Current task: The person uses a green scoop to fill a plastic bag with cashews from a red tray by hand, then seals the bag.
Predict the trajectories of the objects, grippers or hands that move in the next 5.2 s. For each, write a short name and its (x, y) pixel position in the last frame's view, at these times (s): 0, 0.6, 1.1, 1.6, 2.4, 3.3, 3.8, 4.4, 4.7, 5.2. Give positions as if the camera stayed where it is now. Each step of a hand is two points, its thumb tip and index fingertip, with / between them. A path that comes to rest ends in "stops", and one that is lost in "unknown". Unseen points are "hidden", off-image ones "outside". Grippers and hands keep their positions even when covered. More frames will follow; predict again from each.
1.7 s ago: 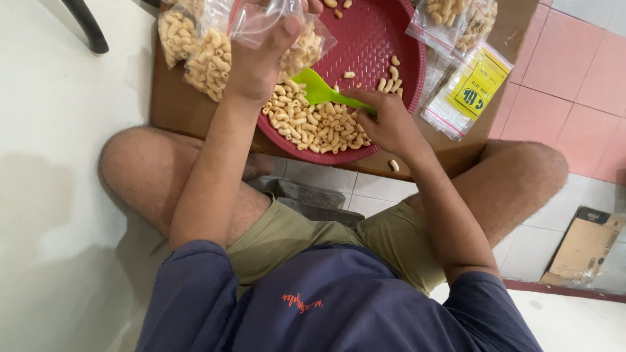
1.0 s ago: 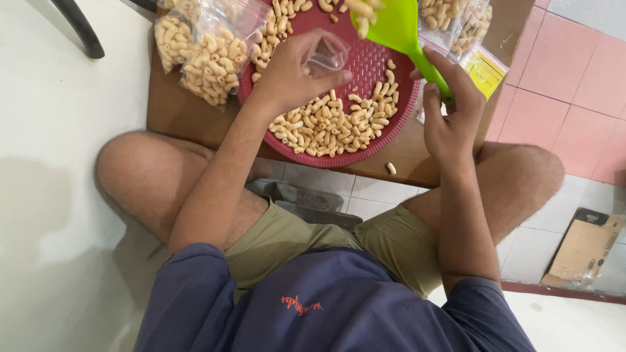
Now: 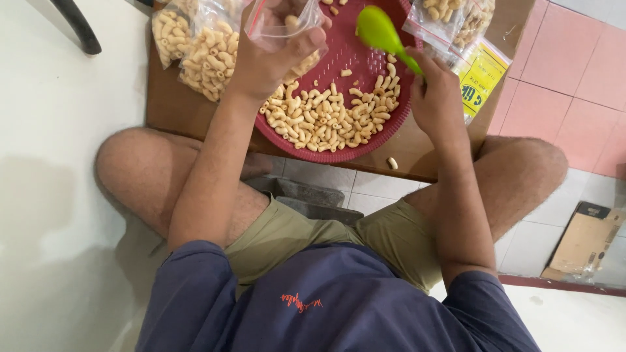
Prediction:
green plastic scoop: (385, 38) (372, 76) (384, 65) (389, 31) (334, 37) (407, 33) (396, 25) (381, 78) (372, 163) (316, 94)
clear zip bag with cashews: (289, 29) (305, 29) (311, 35) (328, 50) (245, 18) (297, 34) (319, 48) (284, 21) (267, 13) (261, 10)
left hand: (321, 36)/outside (335, 45)/outside (345, 51)/(337, 23) (353, 68)/(342, 45) (290, 26)/(275, 4) (331, 60)/(319, 30) (348, 72)/(341, 42) (325, 41)/(312, 9) (307, 25)/outside (301, 23)/outside
right hand: (421, 76)/(406, 48) (415, 93)/(393, 76) (424, 87)/(404, 70) (433, 72)/(422, 48) (363, 73)/(351, 43) (439, 94)/(432, 55) (443, 95)/(437, 53) (433, 126)/(422, 93) (410, 189)/(386, 163) (354, 130)/(343, 104)

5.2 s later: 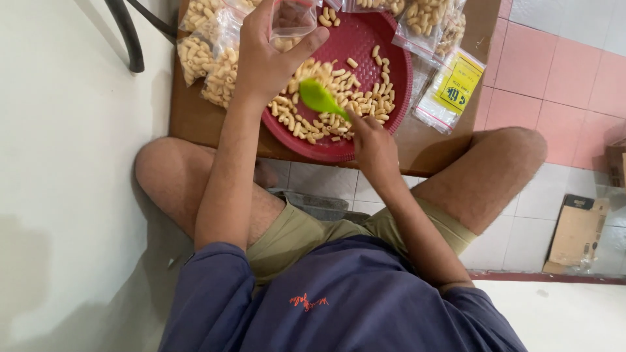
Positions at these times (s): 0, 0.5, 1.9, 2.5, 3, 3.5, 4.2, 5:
green plastic scoop: (324, 101) (383, 63) (383, 43) (384, 48) (397, 30) (379, 46) (383, 36) (366, 38)
clear zip bag with cashews: (292, 23) (291, 26) (300, 30) (308, 33) (321, 44) (286, 36) (305, 33) (271, 15)
left hand: (324, 32)/(311, 8) (323, 34)/(311, 11) (330, 39)/(317, 10) (336, 50)/(324, 27) (348, 61)/(335, 42) (305, 30)/outside (335, 46)/(326, 27) (305, 19)/outside
right hand: (359, 130)/(348, 108) (397, 93)/(399, 75) (400, 85)/(397, 57) (413, 86)/(404, 63) (432, 80)/(423, 51) (399, 85)/(392, 58) (412, 81)/(403, 54) (384, 74)/(380, 47)

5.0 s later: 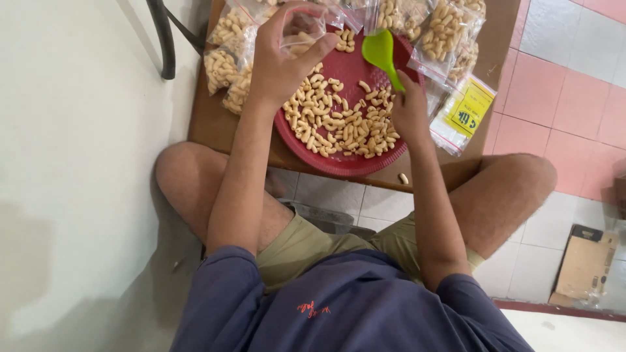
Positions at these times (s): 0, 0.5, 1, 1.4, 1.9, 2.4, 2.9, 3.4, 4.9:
green plastic scoop: (383, 61) (355, 89) (387, 65) (340, 77) (411, 34) (423, 42) (354, 95) (409, 57) (378, 105)
clear zip bag with cashews: (302, 35) (306, 38) (308, 38) (308, 40) (336, 55) (335, 55) (311, 47) (330, 52) (335, 55)
left hand: (334, 40)/(324, 20) (339, 44)/(326, 20) (339, 45)/(328, 23) (338, 43)/(332, 19) (363, 68)/(355, 50) (363, 64)/(357, 44) (334, 31)/(327, 13) (358, 63)/(352, 44) (364, 63)/(356, 45)
right hand: (399, 94)/(396, 70) (388, 117)/(372, 101) (402, 92)/(398, 77) (371, 102)/(357, 85) (443, 90)/(438, 55) (449, 94)/(447, 59) (380, 125)/(367, 105) (433, 98)/(426, 73) (417, 123)/(399, 112)

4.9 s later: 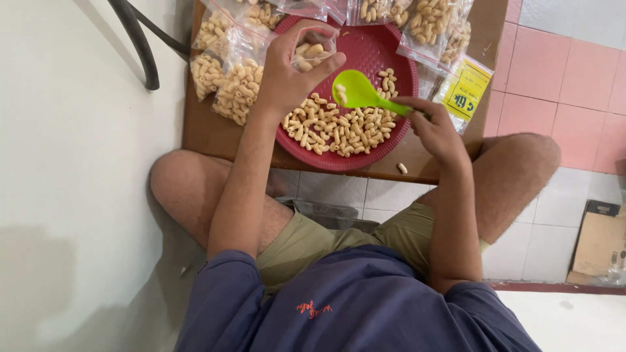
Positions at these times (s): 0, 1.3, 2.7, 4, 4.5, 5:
green plastic scoop: (368, 97) (375, 105) (395, 49) (395, 54) (394, 35) (378, 79)
clear zip bag with cashews: (314, 52) (321, 55) (332, 60) (313, 46) (333, 54) (333, 62)
left hand: (344, 58)/(335, 40) (351, 62)/(342, 44) (359, 72)/(353, 51) (343, 56)/(336, 31) (357, 67)/(350, 44) (359, 78)/(356, 46)
right hand: (409, 112)/(391, 102) (409, 126)/(396, 111) (442, 100)/(432, 70) (431, 94)/(418, 73) (444, 83)/(434, 55) (412, 93)/(398, 79)

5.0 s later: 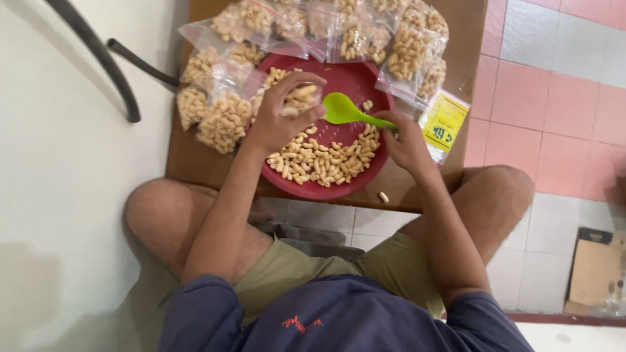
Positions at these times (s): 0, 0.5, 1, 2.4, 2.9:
clear zip bag with cashews: (301, 101) (341, 136) (345, 137) (341, 140) (343, 144)
left hand: (325, 115)/(323, 86) (374, 132)/(375, 105) (361, 155)/(341, 108) (345, 132)/(330, 113) (346, 128)/(321, 105)
right hand: (385, 127)/(372, 114) (326, 180)/(336, 113) (342, 166)/(339, 157) (351, 133)/(337, 130) (351, 129)/(336, 135)

